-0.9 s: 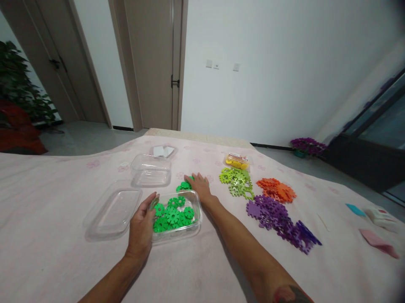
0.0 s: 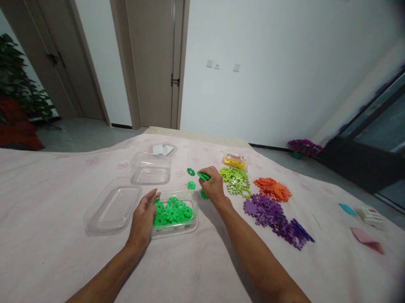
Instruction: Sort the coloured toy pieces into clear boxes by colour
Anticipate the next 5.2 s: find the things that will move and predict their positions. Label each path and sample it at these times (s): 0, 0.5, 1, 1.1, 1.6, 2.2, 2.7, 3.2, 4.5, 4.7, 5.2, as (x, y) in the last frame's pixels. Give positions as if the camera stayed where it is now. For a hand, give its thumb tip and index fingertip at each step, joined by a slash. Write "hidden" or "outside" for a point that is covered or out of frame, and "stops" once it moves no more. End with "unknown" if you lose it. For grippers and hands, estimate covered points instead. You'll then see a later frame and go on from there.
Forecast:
clear plastic box: (116, 209) (116, 209) (116, 209) (116, 209) (116, 209) (116, 209) (116, 209) (119, 205) (97, 210) stops
left hand: (157, 204)/(156, 191) (156, 198)/(158, 191) (148, 196)/(151, 188) (147, 194)/(151, 187) (155, 201)/(161, 194) (148, 190)/(147, 189) (134, 201)/(130, 194) (121, 207)/(118, 212) (180, 168)/(179, 163) (178, 168)/(176, 163) (175, 168)/(174, 163)
right hand: (203, 179)/(198, 175) (183, 192)/(179, 182) (187, 190)/(186, 182) (187, 190)/(186, 184) (201, 183)/(198, 183) (192, 194)/(187, 198) (193, 202)/(190, 209) (186, 196)/(183, 203) (207, 184)/(201, 189) stops

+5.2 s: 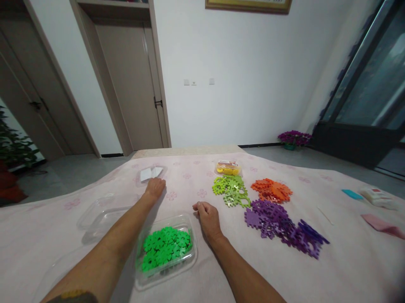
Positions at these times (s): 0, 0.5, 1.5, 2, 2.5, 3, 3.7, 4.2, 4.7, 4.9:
clear plastic box: (166, 250) (166, 250) (166, 250) (166, 250) (166, 255) (166, 262) (169, 266) (167, 268) (169, 266) (168, 270)
plain clear lid: (154, 178) (157, 189) (169, 228) (169, 235) (167, 240) (170, 245) (171, 248) (170, 251) (171, 251) (170, 255)
right hand: (199, 203)/(193, 208) (198, 203)/(193, 209) (198, 188)/(193, 184) (195, 227)/(195, 214) (191, 236)/(198, 219) (193, 246)/(201, 223) unknown

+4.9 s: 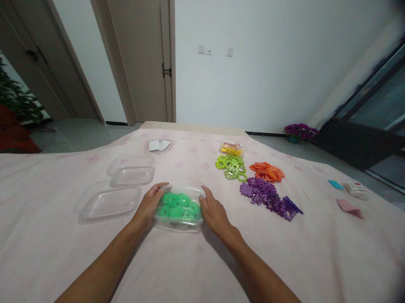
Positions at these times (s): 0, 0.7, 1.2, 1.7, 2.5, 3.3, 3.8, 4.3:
clear plastic box: (111, 204) (111, 204) (111, 204) (110, 202) (123, 204) stops
plain clear lid: (180, 205) (179, 206) (190, 190) (185, 202) (191, 177) stops
clear lid with printed label: (164, 145) (164, 145) (164, 145) (164, 145) (164, 145) (166, 145) (177, 168) (194, 189)
left hand: (168, 189)/(168, 186) (169, 189)/(170, 186) (144, 199)/(146, 190) (125, 202)/(125, 200) (136, 212)/(148, 204) (138, 210)/(150, 200) (136, 210)/(146, 196) (156, 208)/(160, 192)
right hand: (203, 197)/(203, 188) (203, 197)/(200, 192) (209, 184)/(207, 178) (207, 189)/(205, 183) (173, 157)/(167, 148) (166, 154)/(164, 154) (185, 157)/(185, 158) (210, 192)/(215, 178)

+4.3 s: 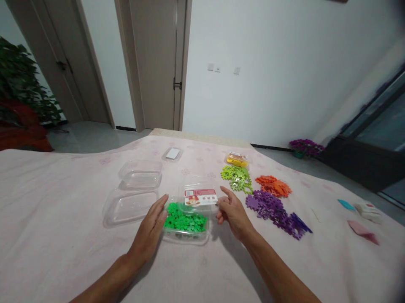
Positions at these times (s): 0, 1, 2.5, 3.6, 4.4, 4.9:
clear plastic box: (185, 223) (189, 228) (190, 232) (191, 231) (192, 235) (191, 237)
clear lid with printed label: (200, 198) (193, 214) (199, 219) (198, 220) (201, 219) (199, 222)
left hand: (165, 213)/(168, 198) (177, 207)/(174, 193) (168, 211)/(175, 209) (178, 208)/(175, 195) (182, 206)/(178, 196) (185, 210)/(182, 195)
right hand: (217, 201)/(222, 187) (211, 213)/(211, 202) (223, 234)/(211, 230) (214, 210)/(210, 204) (213, 211)/(206, 206) (212, 214)/(206, 208)

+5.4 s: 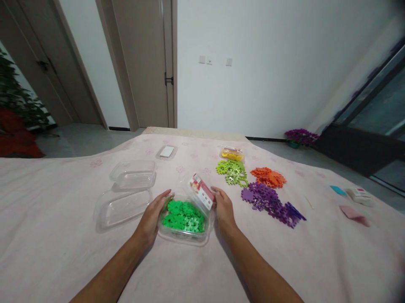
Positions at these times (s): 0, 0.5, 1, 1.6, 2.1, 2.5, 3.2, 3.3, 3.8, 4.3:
clear plastic box: (185, 221) (184, 220) (171, 214) (172, 216) (171, 215) (171, 215) (166, 221) (167, 217) (173, 215) (174, 217)
plain clear lid: (190, 179) (190, 179) (192, 179) (192, 178) (184, 176) (187, 196) (164, 204) (163, 211) (171, 208) (173, 210)
clear lid with printed label: (202, 191) (215, 189) (213, 179) stops
left hand: (168, 196)/(171, 191) (169, 201)/(167, 198) (156, 199)/(154, 197) (156, 199)/(155, 196) (155, 197)/(156, 196) (156, 197)/(156, 196) (158, 200)/(157, 197) (157, 199)/(157, 197) (158, 199)/(158, 196) (161, 198)/(160, 196)
right hand: (216, 192)/(212, 188) (230, 191)/(230, 186) (200, 191)/(196, 188) (193, 186)/(190, 182) (196, 173)/(191, 171) (195, 166)/(191, 168) (176, 211)/(171, 210) (175, 223)/(169, 220) (170, 230)/(167, 228) (197, 201)/(196, 193)

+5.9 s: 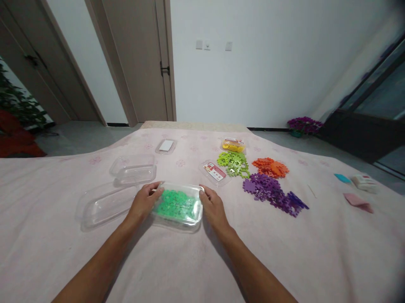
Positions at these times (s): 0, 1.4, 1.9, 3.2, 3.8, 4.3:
left hand: (165, 189)/(164, 184) (152, 191)/(158, 188) (160, 190)/(160, 184) (160, 189)/(164, 190) (164, 193)/(165, 189) (165, 193)/(164, 189)
right hand: (201, 192)/(198, 186) (208, 221)/(193, 215) (200, 207)/(193, 195) (207, 190)/(205, 186) (201, 190)/(198, 192) (200, 189)/(199, 197)

